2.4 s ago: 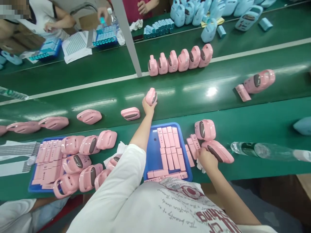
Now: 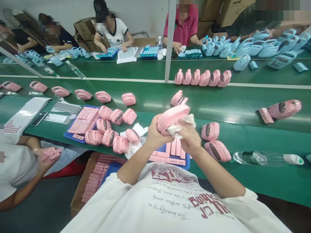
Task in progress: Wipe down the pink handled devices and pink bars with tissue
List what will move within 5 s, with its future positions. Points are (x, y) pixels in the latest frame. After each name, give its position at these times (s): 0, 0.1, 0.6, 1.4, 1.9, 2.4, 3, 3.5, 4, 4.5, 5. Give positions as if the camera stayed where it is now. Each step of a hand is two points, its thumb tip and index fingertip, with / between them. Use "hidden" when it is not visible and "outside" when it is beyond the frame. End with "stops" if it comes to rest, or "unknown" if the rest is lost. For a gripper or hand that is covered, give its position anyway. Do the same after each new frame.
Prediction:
pink handled device: (173, 119) (173, 122) (181, 136) (184, 138) (189, 138) (182, 134) (178, 131) (185, 136) (237, 122) (234, 131) hidden
pink handled device: (129, 99) (129, 99) (129, 99) (129, 99) (129, 99) (129, 99) (129, 99) (129, 99) (139, 99) (142, 101) (156, 112)
white tissue: (182, 126) (200, 117) (205, 126) (185, 122) (197, 129) (198, 119) (204, 140) (207, 144) (232, 134) (228, 140) hidden
left hand: (175, 132)/(165, 116) (177, 139)/(167, 116) (177, 150)/(178, 125) (181, 153)/(173, 124) (184, 156)/(177, 127) (180, 149)/(169, 130) (173, 130)/(172, 127) (178, 129)/(181, 133) (153, 105)/(148, 99) (140, 98)/(139, 97) (155, 103)/(156, 100)
right hand: (178, 137)/(172, 133) (202, 121)/(197, 115) (212, 126)/(197, 125) (192, 135)/(187, 131) (196, 145)/(200, 134) (199, 131)/(195, 126) (210, 134)/(207, 134) (207, 128)/(201, 132) (236, 123)/(243, 128) (228, 130)/(238, 135) unknown

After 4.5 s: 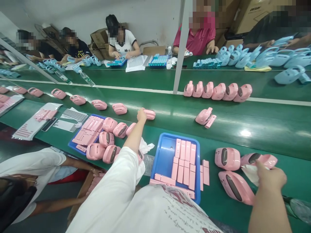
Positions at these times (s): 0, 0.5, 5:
pink handled device: (148, 115) (164, 146) (216, 226)
white tissue: (251, 173) hidden (229, 189)
left hand: (146, 111)/(145, 109) (162, 129)/(164, 124) unknown

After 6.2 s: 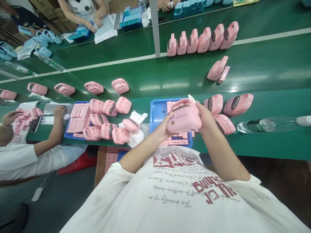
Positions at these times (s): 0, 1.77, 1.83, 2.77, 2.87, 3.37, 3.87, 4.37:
pink handled device: (184, 117) hidden (155, 72) (158, 76) stops
pink bar: hidden (178, 81) (173, 76) (167, 78) stops
pink bar: hidden (169, 112) (169, 112) (146, 109) (144, 109) (142, 108) (140, 106) (144, 111)
white tissue: (192, 100) (182, 85) (178, 81) (201, 121) (203, 124) (199, 121) (191, 121) (190, 125)
right hand: (192, 106)/(182, 108) (179, 88)/(180, 88) (176, 84)/(177, 83) (199, 116)/(199, 112) (199, 119)/(200, 115) (195, 117)/(195, 113) (192, 116)/(190, 114) (192, 120)/(190, 118)

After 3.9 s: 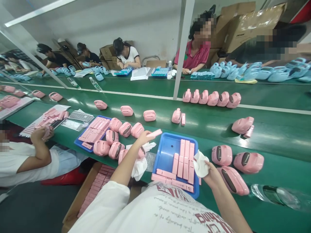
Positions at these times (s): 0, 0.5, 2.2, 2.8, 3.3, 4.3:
pink bar: (154, 135) (165, 143) (204, 158) (205, 157) stops
pink bar: (182, 148) (182, 148) hidden (186, 154) (186, 153) (191, 159)
white tissue: (201, 164) (199, 168) (205, 147) (199, 143) (196, 167) (218, 149)
left hand: (155, 139)/(154, 137) (163, 138)/(171, 144) unknown
right hand: (202, 160)/(200, 156) (202, 164)/(199, 161) (203, 149)/(203, 146) (201, 144)/(195, 141) (206, 177)/(197, 165) (225, 151)/(216, 144)

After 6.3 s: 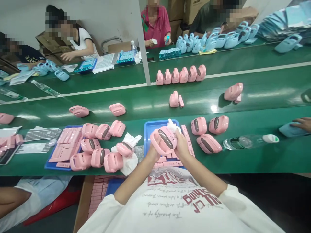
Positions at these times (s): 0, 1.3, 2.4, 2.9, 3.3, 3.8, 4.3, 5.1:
pink handled device: (163, 140) (175, 147) (156, 145) (149, 152) (154, 150) (157, 148) (166, 148) (164, 153)
white tissue: (173, 126) (193, 146) hidden hidden hidden (272, 135) (179, 128) (172, 129)
clear plastic water bottle: (250, 141) (250, 141) hidden hidden hidden (245, 145) stops
left hand: (160, 134)/(163, 130) (159, 137)/(160, 140) (150, 141)/(155, 139) (155, 149)/(147, 130) (158, 148)/(151, 129) (160, 146)/(155, 133) (161, 142)/(163, 139) (162, 136)/(164, 129)
right hand: (174, 129)/(171, 127) (196, 150)/(189, 144) unknown

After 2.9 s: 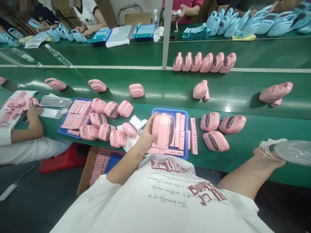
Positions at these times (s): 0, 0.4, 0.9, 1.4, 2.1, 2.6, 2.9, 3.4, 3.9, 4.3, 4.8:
pink handled device: (163, 131) (166, 130) (167, 131) (175, 131) (176, 128) (174, 136) (177, 138) (180, 131) (179, 120) (176, 124) (180, 128)
white tissue: hidden hidden (294, 143) (194, 116) (188, 114) (171, 117) (173, 116) (179, 110) (167, 136) (186, 108) hidden
left hand: (164, 132)/(157, 113) (167, 132)/(161, 113) (168, 130)/(164, 118) (170, 127)/(172, 125) (173, 122)/(175, 115) unknown

